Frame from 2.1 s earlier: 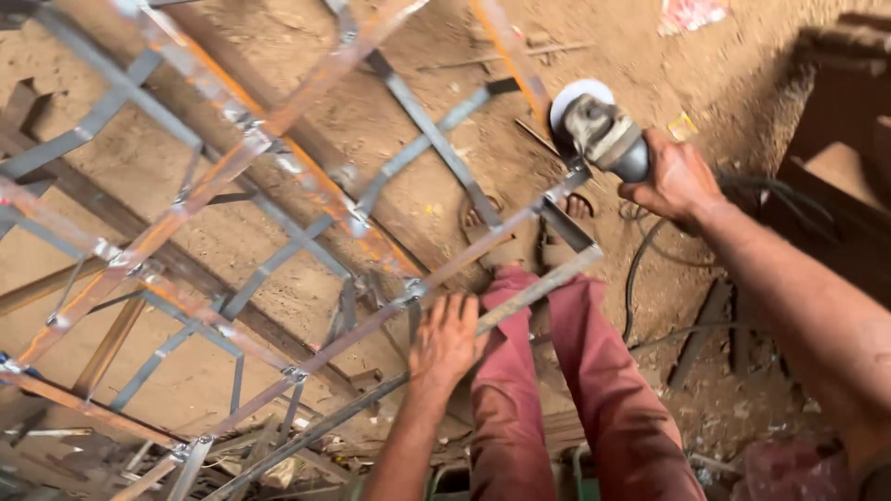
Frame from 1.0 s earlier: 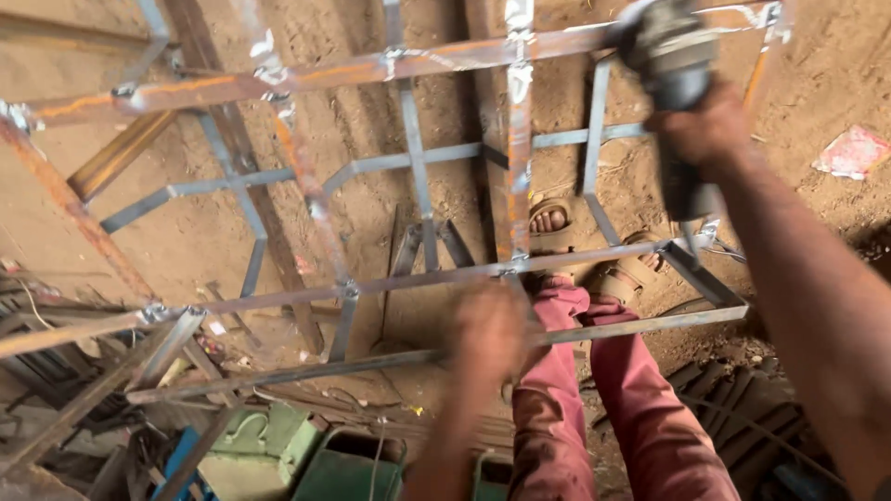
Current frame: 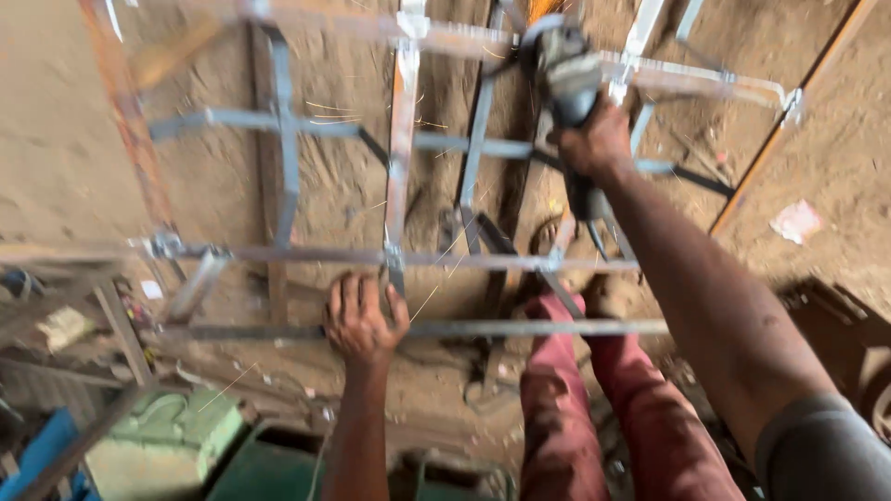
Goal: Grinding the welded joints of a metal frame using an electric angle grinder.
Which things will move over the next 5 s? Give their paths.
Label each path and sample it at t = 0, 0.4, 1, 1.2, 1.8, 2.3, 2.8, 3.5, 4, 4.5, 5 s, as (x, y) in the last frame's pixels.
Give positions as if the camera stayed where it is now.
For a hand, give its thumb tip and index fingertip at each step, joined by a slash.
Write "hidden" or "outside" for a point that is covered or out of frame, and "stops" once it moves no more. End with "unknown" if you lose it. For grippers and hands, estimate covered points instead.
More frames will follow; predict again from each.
electric angle grinder: (572, 100) (529, 110) (547, 84) (499, 78) (479, 20) (487, 48) (428, 167) (449, 149) (666, 220) (882, 372) (781, 404)
left hand: (390, 288)/(373, 280) (384, 287)/(369, 278) (386, 287)/(373, 281) (384, 289)/(373, 284) (379, 289)/(365, 277) (376, 289)/(364, 281) (374, 295)/(366, 290) (388, 293)/(383, 293) (391, 290)/(383, 293) (430, 285)/(412, 276) (774, 496)/(745, 426)
right hand: (556, 142)/(587, 114) (522, 153)/(556, 112) (534, 130)/(562, 91) (510, 120)/(522, 65) (480, 71)/outside (500, 91)/(518, 30) (461, 206)/(460, 161) (487, 184)/(487, 128) (669, 273)/(692, 230) (845, 410)/(873, 377) (763, 422)/(760, 404)

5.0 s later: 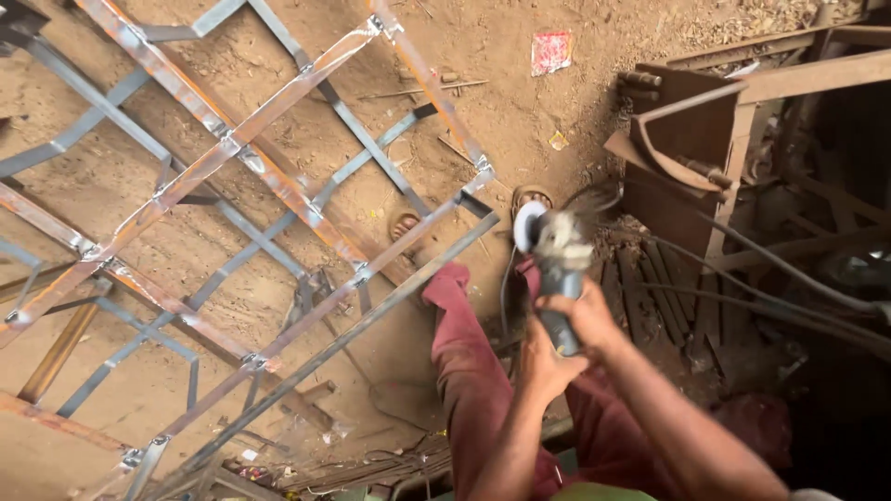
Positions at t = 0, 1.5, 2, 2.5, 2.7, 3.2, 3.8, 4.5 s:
electric angle grinder: (560, 267) (538, 258) (537, 253) (539, 249) (558, 246) (557, 223) (557, 235) (517, 274)
left hand: (593, 357)/(545, 308) (587, 319)/(565, 283) (596, 316)/(562, 283) (596, 305)/(566, 276) (611, 296)/(563, 276) (621, 258)/(562, 255) (616, 268)/(556, 263) (536, 323)/(504, 287)
right hand: (545, 299)/(550, 278) (542, 293)/(554, 256) (544, 288)/(556, 255) (539, 282)/(551, 245) (561, 272)/(552, 254) (564, 246)/(553, 251) (565, 256)/(552, 257) (512, 300)/(509, 278)

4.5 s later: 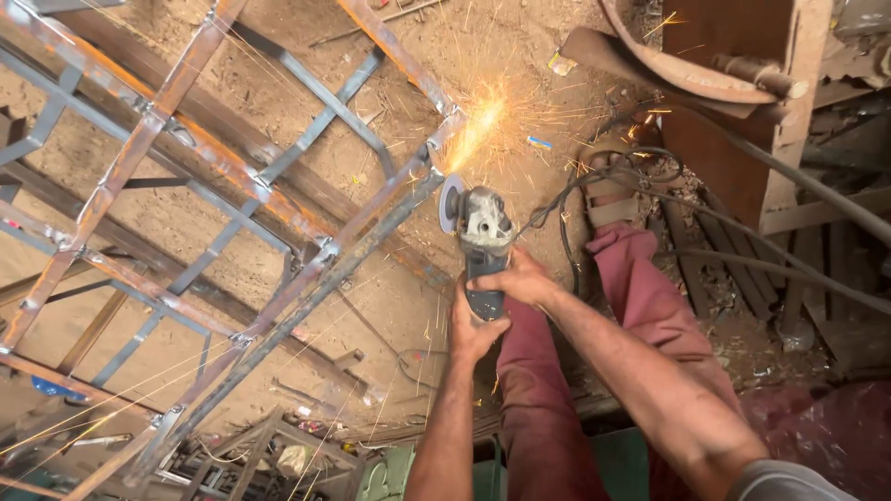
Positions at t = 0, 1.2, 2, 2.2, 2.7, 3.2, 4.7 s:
electric angle grinder: (484, 248) (478, 235) (494, 243) (486, 241) (491, 235) (506, 231) (511, 205)
left hand: (508, 309)/(471, 264) (489, 306)/(456, 259) (514, 311)/(475, 262) (513, 309)/(473, 263) (523, 303)/(479, 259) (553, 294)/(513, 262) (575, 256)/(510, 243)
right hand: (475, 281)/(477, 253) (465, 277)/(465, 247) (474, 276)/(489, 251) (467, 273)/(481, 244) (476, 265)/(486, 235) (493, 268)/(500, 229) (513, 239)/(507, 219)

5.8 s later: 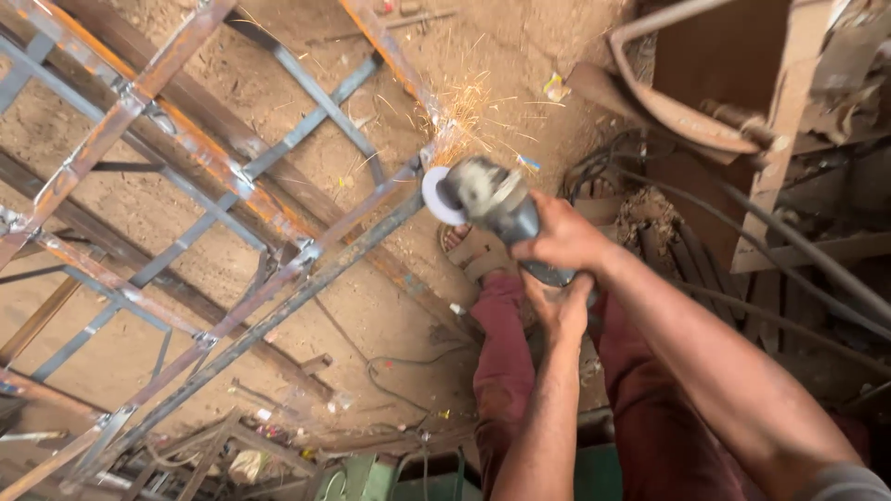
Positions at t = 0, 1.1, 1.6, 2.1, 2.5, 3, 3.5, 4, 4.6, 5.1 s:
electric angle grinder: (508, 213) (506, 172) (479, 129) (433, 124) (482, 144) (465, 179) (468, 173) (487, 195) (429, 218) (521, 314)
left hand: (587, 267)/(539, 249) (602, 218)/(548, 208) (569, 138)/(550, 135) (513, 132)/(514, 118) (541, 204)/(526, 183) (519, 221)/(501, 198) (515, 219)/(498, 197) (495, 272)/(451, 227) (412, 290)/(396, 234) (507, 407)/(471, 343)
right hand: (510, 251)/(509, 203) (518, 219)/(507, 171) (490, 173)/(489, 147) (464, 167)/(469, 133) (482, 182)/(503, 135) (467, 214)/(488, 183) (470, 211)/(492, 172) (463, 223)/(474, 198) (409, 230)/(405, 229) (494, 335)/(505, 311)

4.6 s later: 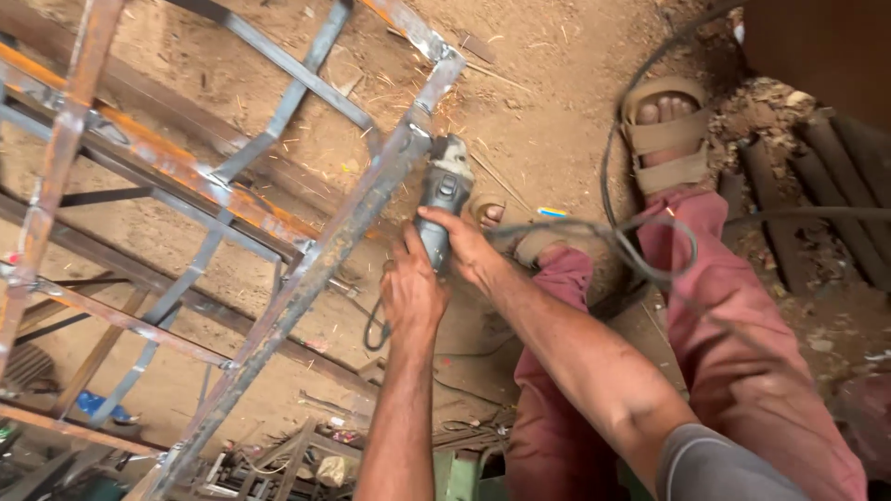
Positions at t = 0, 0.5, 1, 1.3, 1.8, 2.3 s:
electric angle grinder: (444, 195) (565, 293) outside hidden hidden hidden
left hand: (439, 282)/(407, 220) (567, 413)/(504, 341) outside outside unknown
right hand: (425, 213)/(422, 214) (534, 326)/(546, 293) outside unknown

